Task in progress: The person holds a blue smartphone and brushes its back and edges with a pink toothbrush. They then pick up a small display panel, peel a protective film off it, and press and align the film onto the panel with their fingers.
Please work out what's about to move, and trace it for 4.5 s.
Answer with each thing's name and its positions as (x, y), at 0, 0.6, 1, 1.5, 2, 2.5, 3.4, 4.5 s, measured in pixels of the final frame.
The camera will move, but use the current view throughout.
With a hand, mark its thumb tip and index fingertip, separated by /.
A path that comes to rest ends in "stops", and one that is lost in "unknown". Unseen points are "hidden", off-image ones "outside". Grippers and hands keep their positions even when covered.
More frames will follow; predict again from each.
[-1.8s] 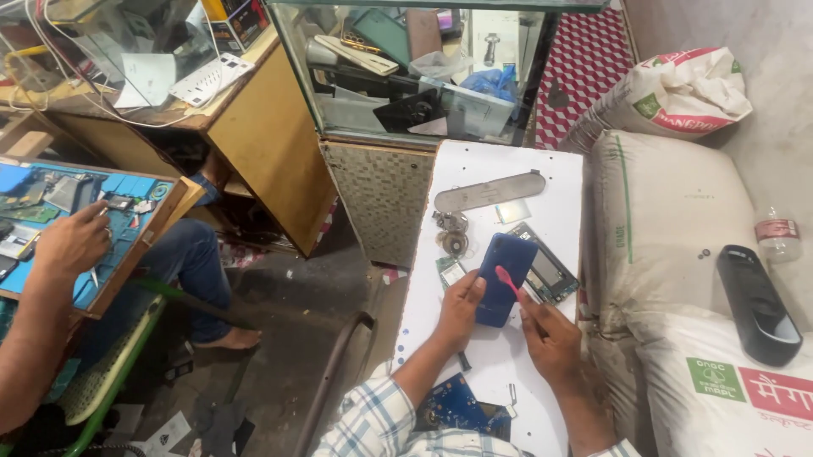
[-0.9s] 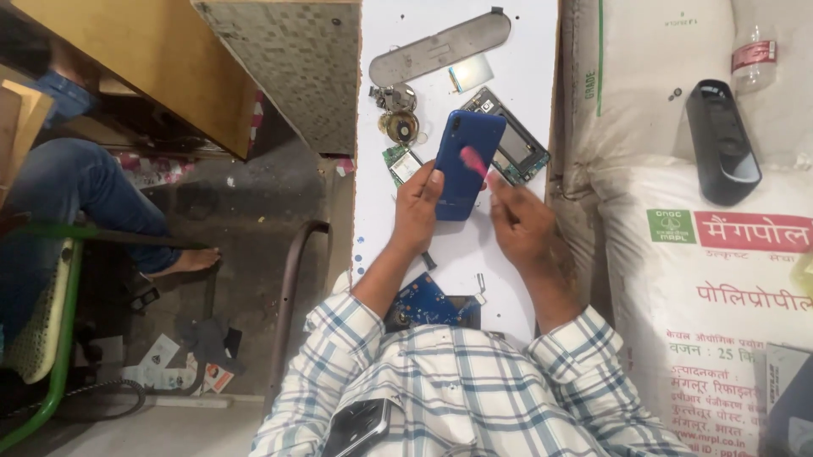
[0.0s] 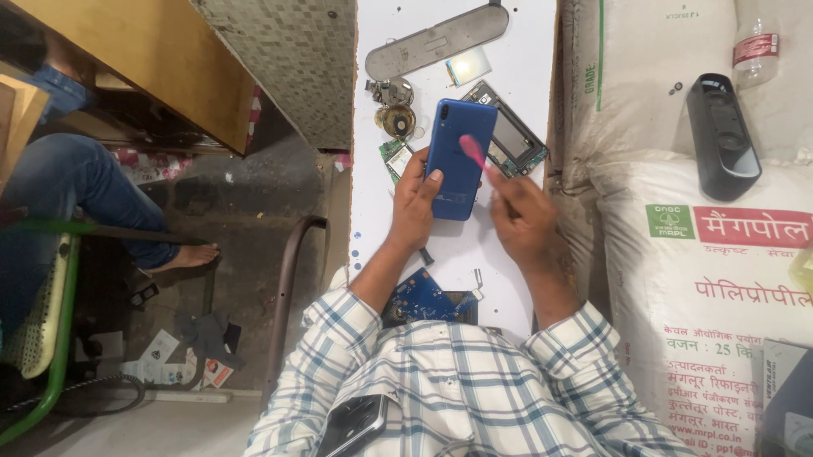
blue smartphone: (457, 159) (447, 160) (371, 164) (367, 170) (363, 176) (356, 186) (354, 195) (431, 167)
pink toothbrush: (481, 163) (526, 148) (529, 142) (524, 143) (521, 147) (510, 157) (497, 170) (499, 165)
left hand: (437, 170)/(446, 148) (412, 163)/(440, 148) (386, 169)/(408, 146) (387, 173)/(408, 168) (393, 178)/(414, 177) (392, 194)/(414, 191) (393, 190)/(397, 211) (419, 182)/(427, 154)
right hand: (502, 191)/(502, 165) (523, 181)/(532, 151) (526, 180)/(527, 156) (522, 181)/(524, 157) (521, 185)/(523, 163) (513, 195)/(517, 171) (504, 206)/(511, 184) (503, 201)/(508, 178)

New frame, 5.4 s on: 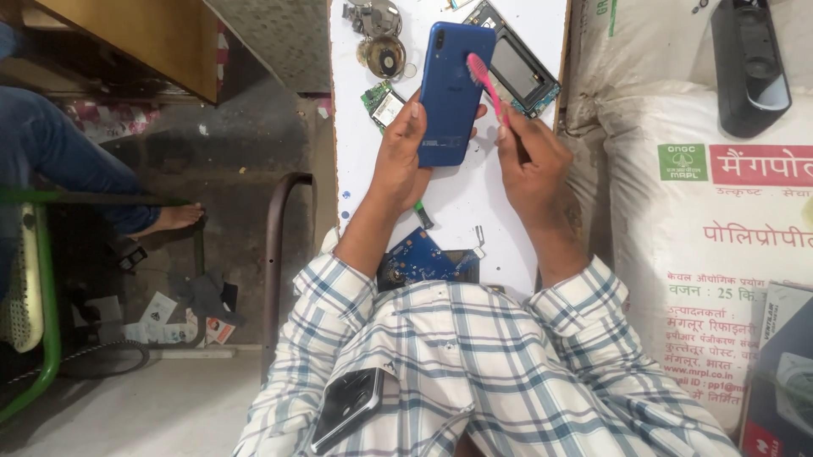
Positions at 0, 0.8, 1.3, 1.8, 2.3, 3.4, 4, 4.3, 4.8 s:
blue smartphone: (453, 94) (496, 119) (515, 138) (511, 162) (500, 179) (472, 175) (466, 174) stops
pink toothbrush: (490, 91) (582, 70) (576, 76) (602, 85) (557, 102) (524, 134) (521, 145) stops
left hand: (414, 105)/(451, 78) (477, 134)/(484, 103) (492, 153)/(501, 126) (500, 166)/(500, 149) (407, 182)/(404, 172) (475, 259)/(454, 175) (455, 250)/(454, 179) stops
right hand: (500, 129)/(501, 103) (562, 117)/(553, 100) (564, 117)/(550, 109) (573, 125)/(567, 110) (534, 125)/(540, 127) (507, 137)/(500, 132) (504, 136)/(499, 142) (510, 141)/(502, 138) (507, 141)/(499, 134)

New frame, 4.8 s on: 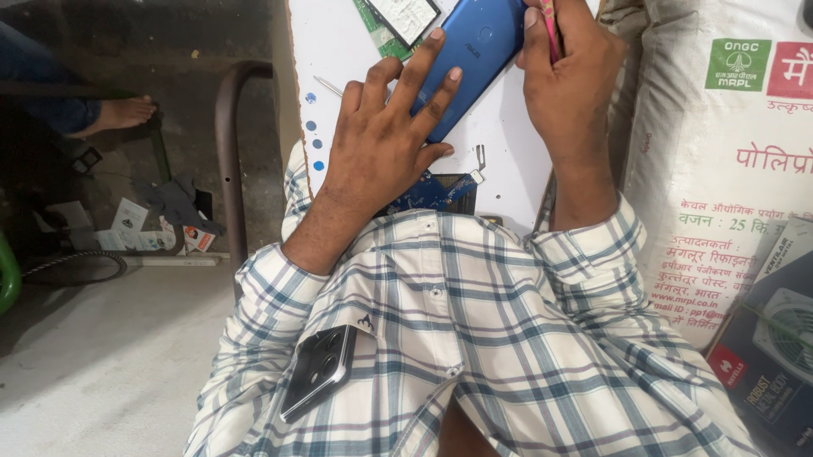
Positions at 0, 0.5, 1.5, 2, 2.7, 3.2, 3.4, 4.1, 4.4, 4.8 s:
blue smartphone: (473, 61) (488, 47) (466, 78) stops
pink toothbrush: (550, 25) (458, 28) outside outside outside outside outside outside outside outside
small display panel on green keypad circuit board: (385, 28) (385, 28) (385, 28) (395, 23) outside outside outside (471, 29) (472, 34) (484, 30)
flat white phone battery: (404, 14) (404, 14) (404, 14) (413, 18) outside outside outside outside outside outside
left hand: (450, 157)/(458, 76) (456, 150)/(460, 78) (410, 67)/outside (387, 13)/outside (413, 21)/outside outside outside (455, 22)/outside (457, 31)/outside (442, 8)/outside
right hand: (536, 12)/(526, 1) (479, 68)/(483, 18) (524, 33)/(530, 6) (516, 24)/(516, 6) (513, 10)/(514, 0) (515, 7)/(508, 1) (498, 19)/(501, 2) (490, 26)/(503, 7) (491, 26)/(503, 17) (512, 15)/(518, 8)

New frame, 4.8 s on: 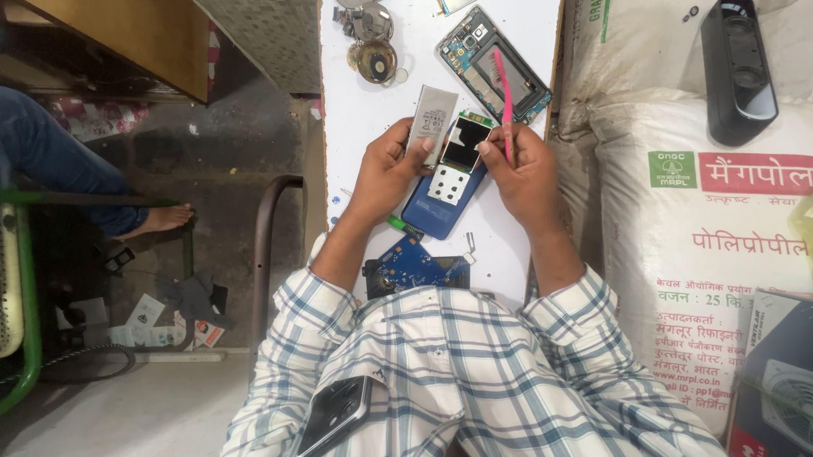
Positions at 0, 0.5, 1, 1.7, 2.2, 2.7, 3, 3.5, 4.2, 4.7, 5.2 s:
pink toothbrush: (506, 102) (539, 91) (592, 83) (590, 74) (569, 95) (521, 114) (532, 111) (524, 122) (479, 104) (479, 121) (487, 138)
small display panel on green keypad circuit board: (460, 157) (474, 149) (525, 145) (555, 179) (486, 154) (460, 165) (460, 162) (459, 163) (444, 148) (445, 148) (456, 152)
flat white phone battery: (432, 121) (418, 103) (432, 99) (430, 91) (432, 84) stops
left hand: (431, 142)/(434, 124) (419, 137)/(395, 85) (408, 125)/(406, 98) (407, 123)/(402, 103) (407, 125)/(392, 102) (448, 156)/(446, 140) (449, 153)/(446, 140) (454, 159)/(450, 140) (435, 136)/(437, 125) (435, 135)/(435, 127) (448, 142)/(446, 130)
right hand: (483, 145)/(488, 140) (504, 137)/(509, 133) (549, 131)/(537, 124) (561, 155)/(541, 150) (518, 144)/(519, 140) (481, 154)/(485, 143) (494, 147)/(491, 136) (485, 154)/(487, 138) (497, 141)/(500, 114) (507, 147)/(514, 125) (491, 252)/(509, 237)

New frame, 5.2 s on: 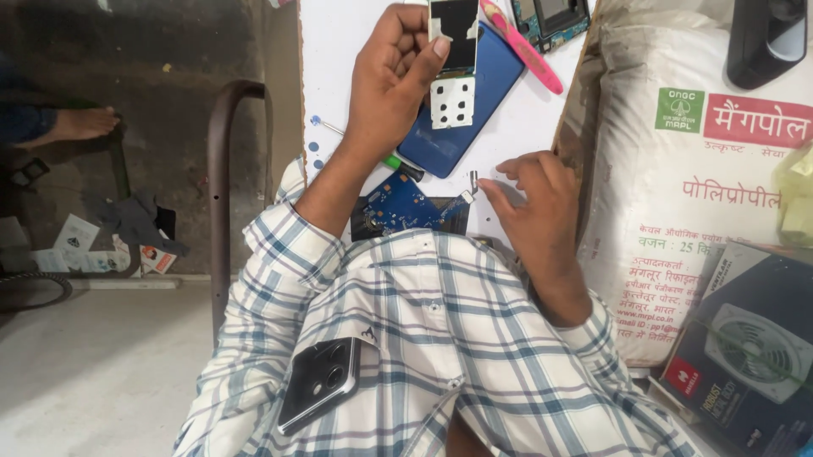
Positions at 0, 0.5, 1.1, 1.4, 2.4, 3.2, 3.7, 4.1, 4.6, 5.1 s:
small display panel on green keypad circuit board: (452, 61) (448, 59) (445, 60) (444, 61) (445, 60) (434, 76) (439, 83) stops
small thin metal blade: (474, 180) (526, 158) (541, 153) (524, 161) (520, 163) (498, 71) (485, 70) stops
left hand: (444, 46)/(443, 29) (437, 45)/(437, 31) (432, 46)/(433, 32) (433, 46)/(432, 30) (434, 44)/(435, 28) (438, 66)/(439, 33) (443, 83)/(444, 44) stops
right hand: (479, 186)/(502, 171) (526, 159)/(558, 132) (539, 165)/(551, 149) (518, 168)/(528, 160) (519, 172)/(531, 168) (491, 81)/(492, 73) (479, 84)/(484, 68) stops

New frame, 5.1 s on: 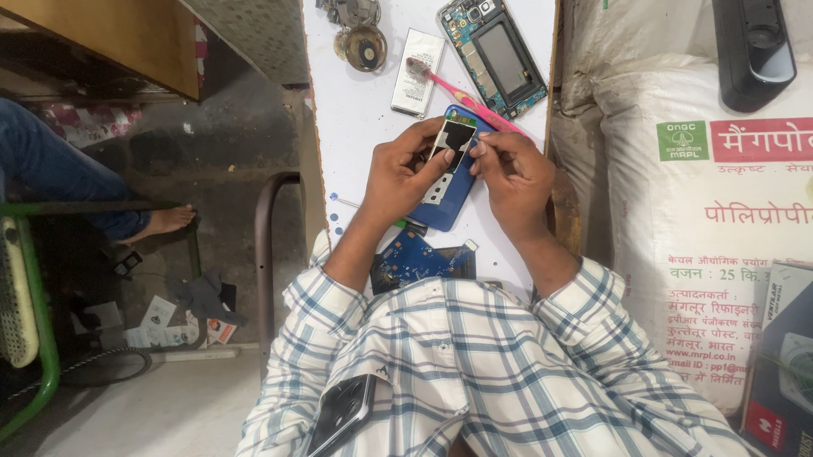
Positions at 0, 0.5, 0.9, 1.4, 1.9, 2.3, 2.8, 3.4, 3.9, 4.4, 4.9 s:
right hand: (481, 150)/(482, 138) (482, 150)/(485, 139) (483, 152)/(484, 142) (480, 153)/(482, 144) (472, 161)/(473, 152) (479, 156)/(480, 145) (483, 151)/(485, 142) unknown

